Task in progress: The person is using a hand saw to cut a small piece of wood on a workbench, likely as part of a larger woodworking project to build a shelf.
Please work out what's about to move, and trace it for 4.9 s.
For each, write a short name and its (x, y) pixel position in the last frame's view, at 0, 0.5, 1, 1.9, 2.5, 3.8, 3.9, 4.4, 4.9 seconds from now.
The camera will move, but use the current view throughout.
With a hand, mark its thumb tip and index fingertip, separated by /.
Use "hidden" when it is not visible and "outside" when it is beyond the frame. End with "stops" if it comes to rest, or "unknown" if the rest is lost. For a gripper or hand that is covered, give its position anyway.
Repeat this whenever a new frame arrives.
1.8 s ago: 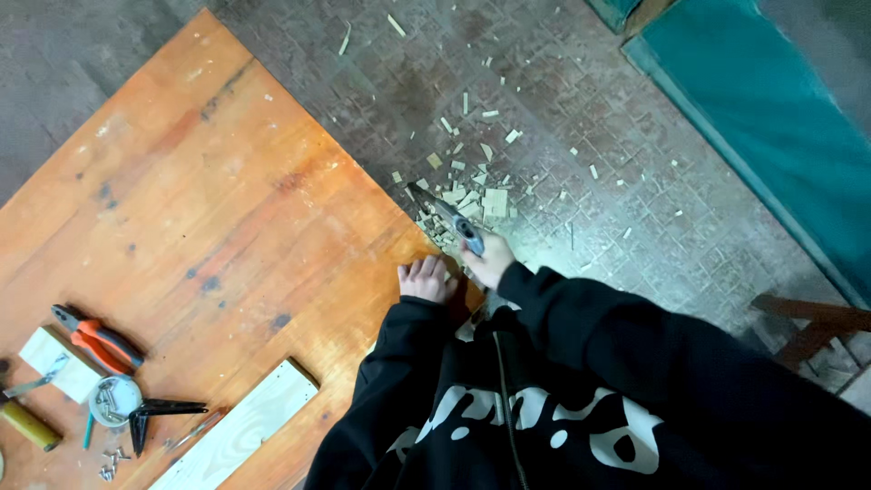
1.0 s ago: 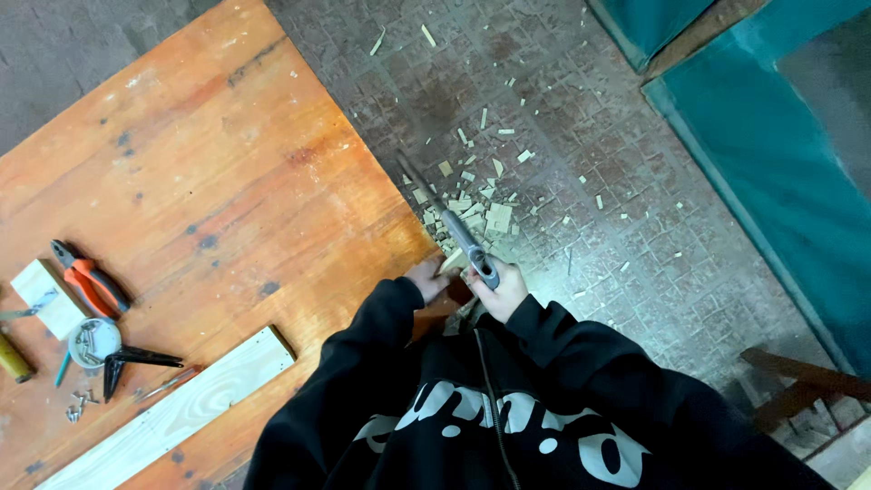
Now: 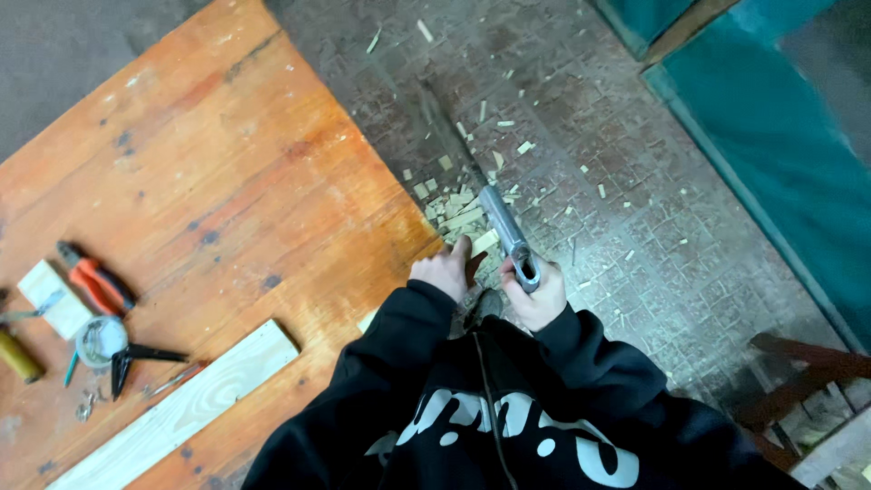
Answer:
hacksaw with grey handle: (485, 193) (464, 212) (513, 190) (534, 206) (515, 225) (484, 235) (483, 239) (478, 239) (487, 243)
thin pale wood strip: (480, 244) (466, 260) (450, 239) stops
left hand: (483, 260)/(465, 253) (476, 263)/(469, 271) (436, 264)/(432, 245) (438, 256)/(438, 236) (444, 260)/(434, 248) (443, 255)/(437, 239) stops
right hand: (505, 274)/(500, 274) (494, 292)/(494, 293) (530, 288)/(526, 288) (548, 292)/(544, 290) (540, 296)/(537, 306) (513, 295)/(517, 317) (517, 311)/(520, 328) (505, 310)/(518, 329) (521, 313)/(531, 331)

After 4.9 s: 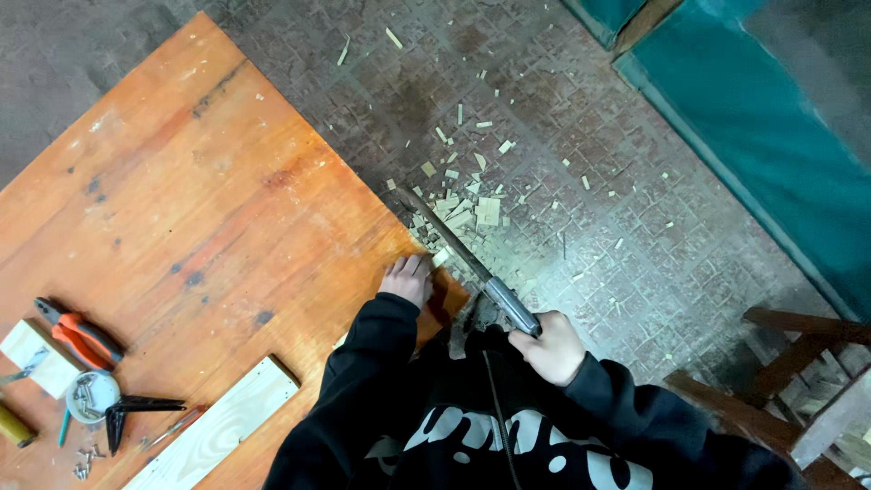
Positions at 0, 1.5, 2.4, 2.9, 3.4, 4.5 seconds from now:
right hand: (515, 332)/(527, 349) (514, 327)/(522, 347) (508, 323)/(524, 338) (503, 316)/(513, 333) (522, 334)/(539, 358) (514, 320)/(530, 341)

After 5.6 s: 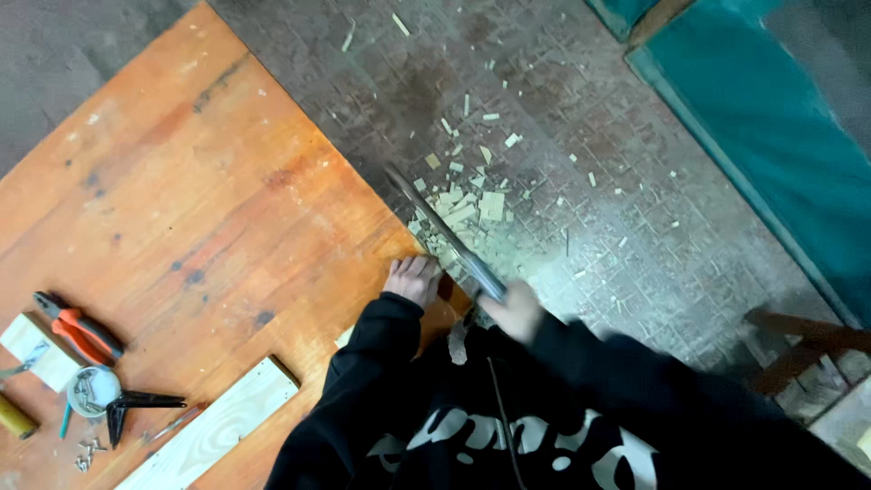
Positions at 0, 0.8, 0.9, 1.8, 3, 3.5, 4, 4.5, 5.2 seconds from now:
hacksaw with grey handle: (452, 240) (479, 249) (472, 246) (482, 266) (460, 249) (503, 280) (521, 298) (496, 274) (533, 292)
thin pale wood strip: (444, 261) (352, 336) (351, 339) (448, 264) (447, 268) (444, 259) (448, 261) (443, 255) (442, 251)
left hand: (438, 270)/(436, 261) (443, 290)/(445, 280) (440, 282)/(439, 278) (440, 275)/(438, 266) (443, 276)/(440, 267) (436, 272)/(434, 260) (444, 273)/(436, 261) (436, 270)/(431, 258) (435, 270)/(430, 252)
right hand: (468, 301)/(493, 296) (487, 309)/(494, 323) (487, 309)/(493, 326) (509, 335)/(530, 339) (482, 305)/(509, 324) (534, 355)/(557, 377) (570, 384)/(562, 386) (530, 344)/(550, 354) (563, 366)/(572, 360)

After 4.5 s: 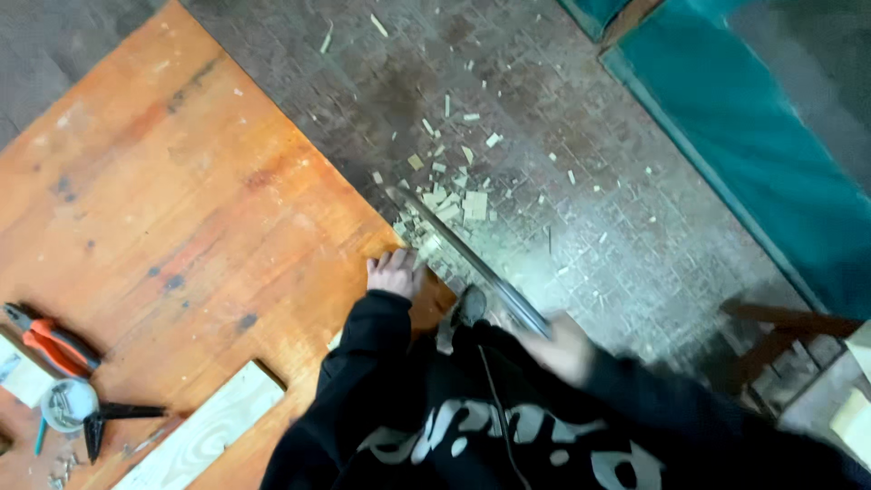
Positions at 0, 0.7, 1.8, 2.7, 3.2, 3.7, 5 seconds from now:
hacksaw with grey handle: (478, 265) (511, 276) (458, 240) (462, 265) (478, 269) (453, 248) (439, 241)
thin pale wood strip: (426, 249) (425, 246) (434, 260) (437, 263) (439, 269) stops
left hand: (419, 264)/(414, 252) (418, 264)/(413, 247) (435, 274)/(423, 261) (432, 277)/(429, 259) (440, 279)/(432, 263) stops
right hand: (513, 333)/(533, 342) (542, 348)/(551, 342) (469, 271)/(470, 275) (499, 333)/(520, 347) (506, 339)/(524, 350) (481, 324)/(505, 332) (470, 310)/(489, 312)

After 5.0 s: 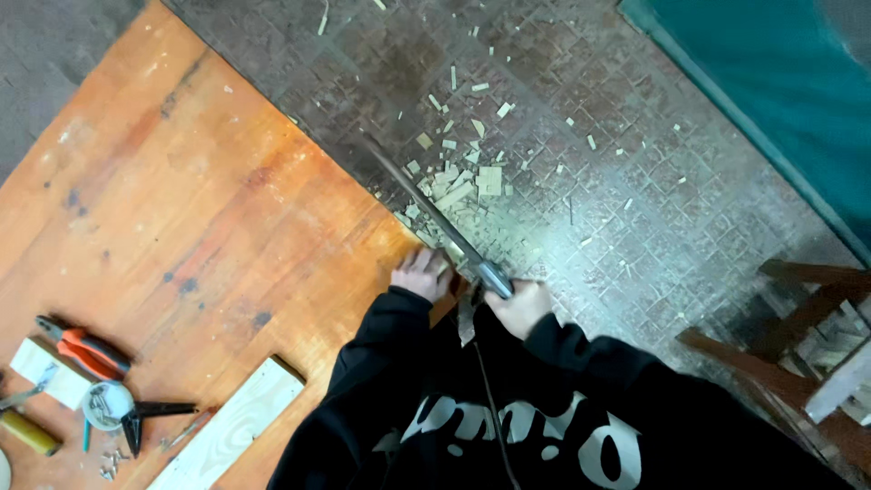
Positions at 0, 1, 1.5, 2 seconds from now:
hacksaw with grey handle: (445, 225) (438, 210) (491, 272) (488, 255)
thin pale wood strip: (450, 253) (440, 252) (433, 245) (438, 243)
right hand: (483, 294)/(504, 295) (486, 289)/(506, 288) (550, 337)/(571, 342) (531, 322)/(556, 330)

